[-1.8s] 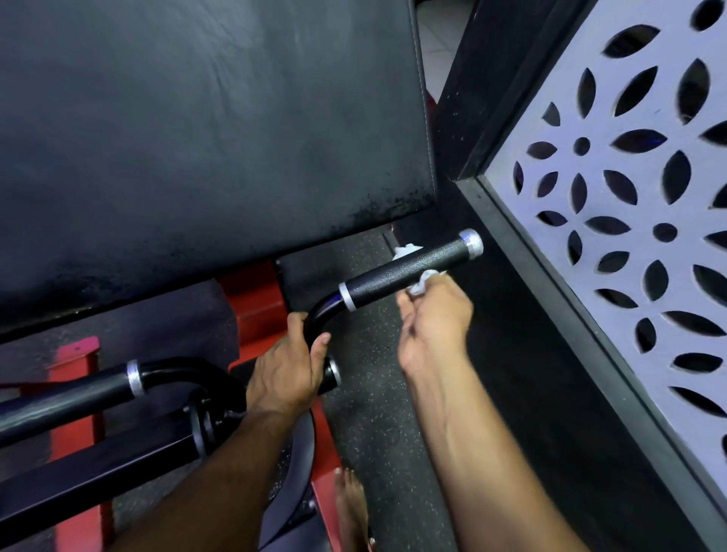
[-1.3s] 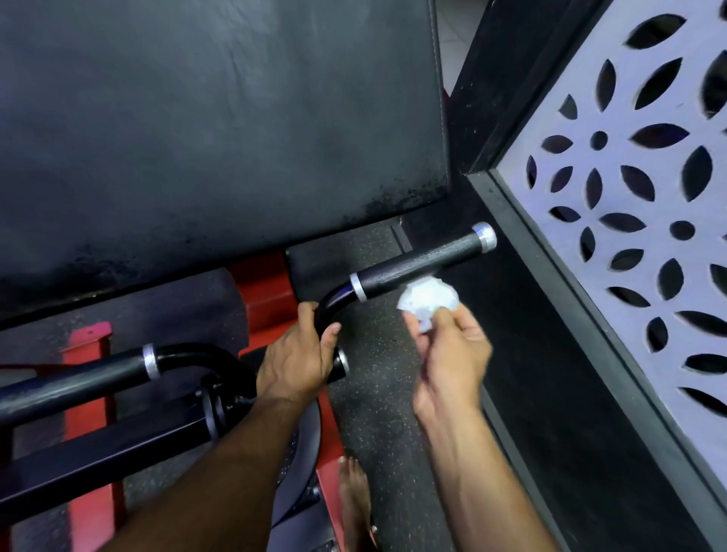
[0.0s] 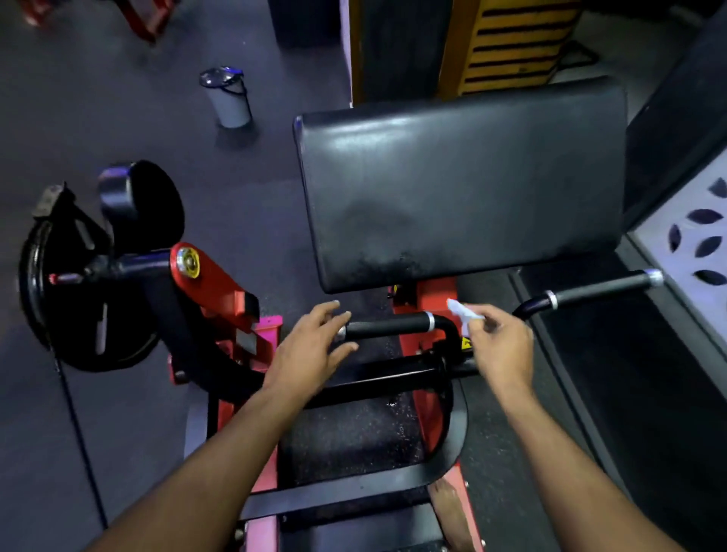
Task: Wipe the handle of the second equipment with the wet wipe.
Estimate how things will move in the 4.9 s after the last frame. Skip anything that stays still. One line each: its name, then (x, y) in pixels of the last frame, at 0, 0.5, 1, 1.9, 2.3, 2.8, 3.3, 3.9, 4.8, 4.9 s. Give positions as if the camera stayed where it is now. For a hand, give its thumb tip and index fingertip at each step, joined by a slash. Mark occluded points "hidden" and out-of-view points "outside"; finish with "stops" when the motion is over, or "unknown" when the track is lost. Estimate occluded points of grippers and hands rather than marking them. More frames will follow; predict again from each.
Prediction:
white wet wipe: (462, 314) (413, 316) (392, 314) (358, 317) (403, 318) (376, 319) (323, 335) (401, 315) (413, 353) (412, 342)
left hand: (349, 342)/(344, 315) (348, 335)/(348, 318) (350, 337)/(350, 321) (363, 237)/(368, 205) (358, 234)/(368, 209) (351, 240)/(376, 226) (298, 279)/(322, 250) (336, 346)/(341, 319) (347, 329)/(341, 326) (348, 329)/(342, 324)
right hand: (470, 322)/(455, 312) (423, 334)/(416, 311) (403, 332)/(395, 309) (369, 340)/(360, 312) (414, 333)/(405, 310) (387, 332)/(374, 309) (327, 337)/(327, 336) (418, 329)/(404, 310) (421, 357)/(418, 337) (417, 342)/(419, 323)

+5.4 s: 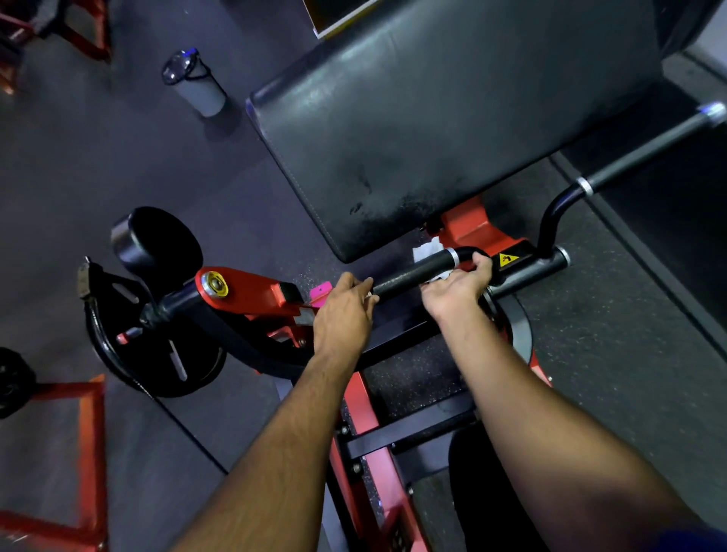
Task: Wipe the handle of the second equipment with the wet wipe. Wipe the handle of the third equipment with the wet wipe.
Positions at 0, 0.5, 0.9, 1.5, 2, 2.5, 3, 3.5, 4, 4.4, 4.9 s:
white wet wipe: (432, 256) (377, 283) (465, 263) (415, 267) (359, 295) (424, 259) (437, 325) (369, 430) outside outside outside
left hand: (374, 293)/(369, 276) (342, 309)/(338, 281) (363, 326)/(349, 295) (345, 324)/(337, 295) (334, 319)/(325, 291) (349, 319)/(340, 295) (341, 346)/(344, 322) (285, 479)/(288, 449) outside outside outside
right hand: (469, 250)/(437, 241) (394, 287)/(381, 278) (472, 275)/(464, 249) (433, 286)/(416, 259) (369, 297)/(360, 291) (458, 273)/(424, 254) (451, 322)/(434, 325) (379, 415)/(362, 435) outside outside outside

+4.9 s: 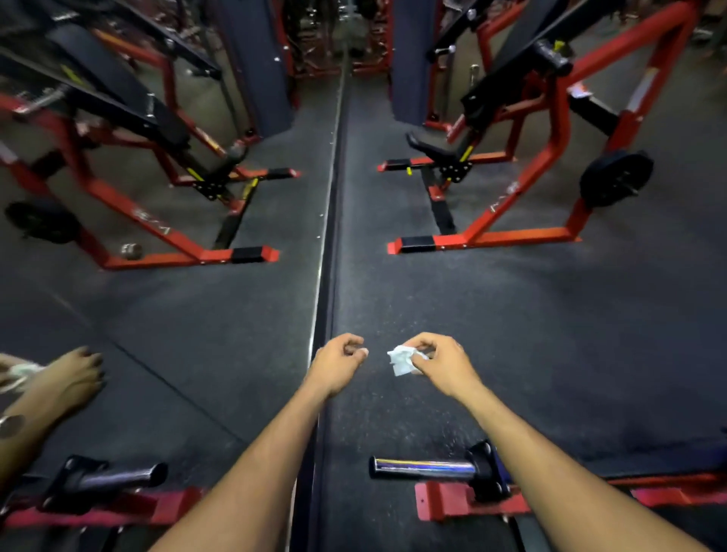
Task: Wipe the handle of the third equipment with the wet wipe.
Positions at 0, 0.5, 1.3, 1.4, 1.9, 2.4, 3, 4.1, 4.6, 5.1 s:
white wet wipe: (403, 360) (352, 306) (394, 177) (394, 171) (399, 130) (401, 109) (380, 78) (394, 43) (400, 15) outside
left hand: (366, 352)/(364, 347) (324, 306)/(325, 301) (365, 179)/(365, 179) (366, 172)/(366, 172) (369, 140)/(370, 138) (374, 111)/(374, 111) (360, 95)/(361, 93) (379, 50)/(380, 48) (393, 23)/(394, 21) outside
right hand: (414, 360)/(400, 354) (361, 306)/(349, 302) (398, 176)/(396, 175) (397, 168)/(395, 166) (403, 132)/(401, 125) (404, 109)/(402, 105) (383, 75)/(381, 74) (396, 44)/(395, 42) (403, 15)/(401, 13) outside

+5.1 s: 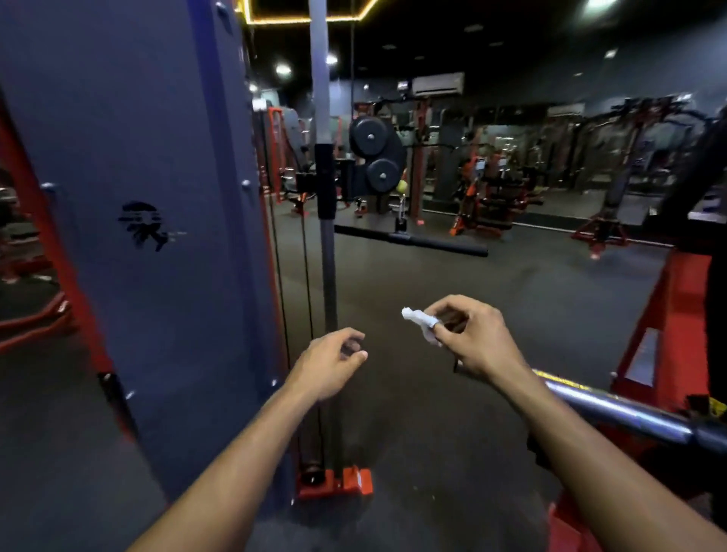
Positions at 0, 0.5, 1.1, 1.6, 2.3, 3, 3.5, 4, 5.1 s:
white wet wipe: (423, 323) (441, 270) (474, 243) (469, 231) (424, 234) (424, 252) (427, 259) (419, 239) (402, 234)
black straight cable bar: (401, 239) (401, 239) (398, 245) (389, 241) (344, 249) (339, 245) (366, 242) (385, 228) (393, 230)
left hand: (365, 352)/(366, 338) (411, 274)/(411, 263) (438, 254)/(447, 233) (439, 242)/(433, 234) (393, 243)/(391, 236) (388, 252)/(389, 246) (414, 261)/(408, 253) (435, 252)/(421, 240) (440, 253)/(429, 249)
right hand: (434, 330)/(429, 325) (449, 273)/(444, 269) (482, 244)/(475, 240) (478, 234)/(472, 228) (429, 236)/(425, 233) (426, 253)/(427, 249) (428, 261)/(429, 258) (420, 241)/(420, 238) (405, 233)/(395, 230)

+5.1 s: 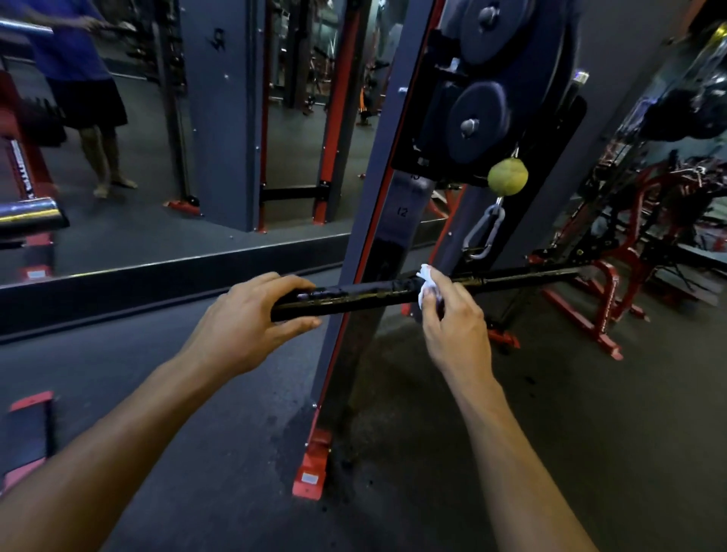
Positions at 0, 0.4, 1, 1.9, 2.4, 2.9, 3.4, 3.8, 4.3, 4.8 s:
white wet wipe: (427, 285) (431, 288) (443, 282) (429, 278) (420, 285) (433, 296) (448, 311) (432, 310) (406, 324) (425, 314)
black straight cable bar: (458, 285) (461, 285) (470, 287) (462, 289) (466, 289) (475, 287) (478, 287) (466, 293) (453, 291) (453, 289)
left hand: (321, 322)/(319, 286) (324, 332)/(324, 293) (332, 341)/(330, 299) (332, 344)/(330, 297) (335, 345)/(334, 301) (339, 348)/(337, 311) (339, 359)/(335, 325) (329, 367)/(325, 339) (318, 381)/(313, 353) (330, 393)/(322, 365)
right hand: (430, 289)/(429, 266) (436, 295)/(441, 266) (428, 296)/(428, 270) (433, 297)/(429, 275) (422, 299)/(420, 271) (431, 306)/(432, 277) (450, 305)/(449, 315) (436, 316)/(424, 299) (447, 307)/(398, 295) (428, 326)/(418, 292)

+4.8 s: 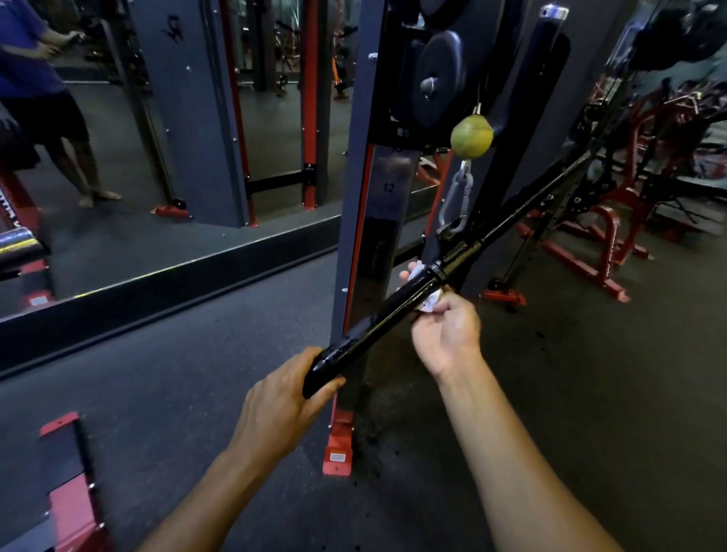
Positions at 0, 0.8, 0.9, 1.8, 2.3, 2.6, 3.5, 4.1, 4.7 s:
white wet wipe: (426, 290) (429, 310) (444, 292) (439, 304) (434, 290) (411, 297) (370, 272) (386, 261) (364, 277)
black straight cable bar: (451, 262) (453, 258) (451, 259) (455, 254) (440, 258) (433, 258) (420, 258) (423, 258) (426, 265)
left hand: (341, 382)/(329, 356) (364, 404)/(356, 379) (368, 406)/(356, 385) (385, 410)/(371, 405) (348, 395)/(341, 385) (310, 376)/(307, 349) (265, 370)/(268, 356) (273, 364)/(267, 337) (286, 378)/(271, 345)
right hand: (430, 303)/(416, 269) (433, 294)/(440, 293) (443, 282)/(448, 278) (438, 296)/(440, 290) (431, 289)/(433, 282) (410, 298)/(408, 293) (379, 284)/(376, 272) (400, 274)/(391, 264) (381, 285)/(369, 278)

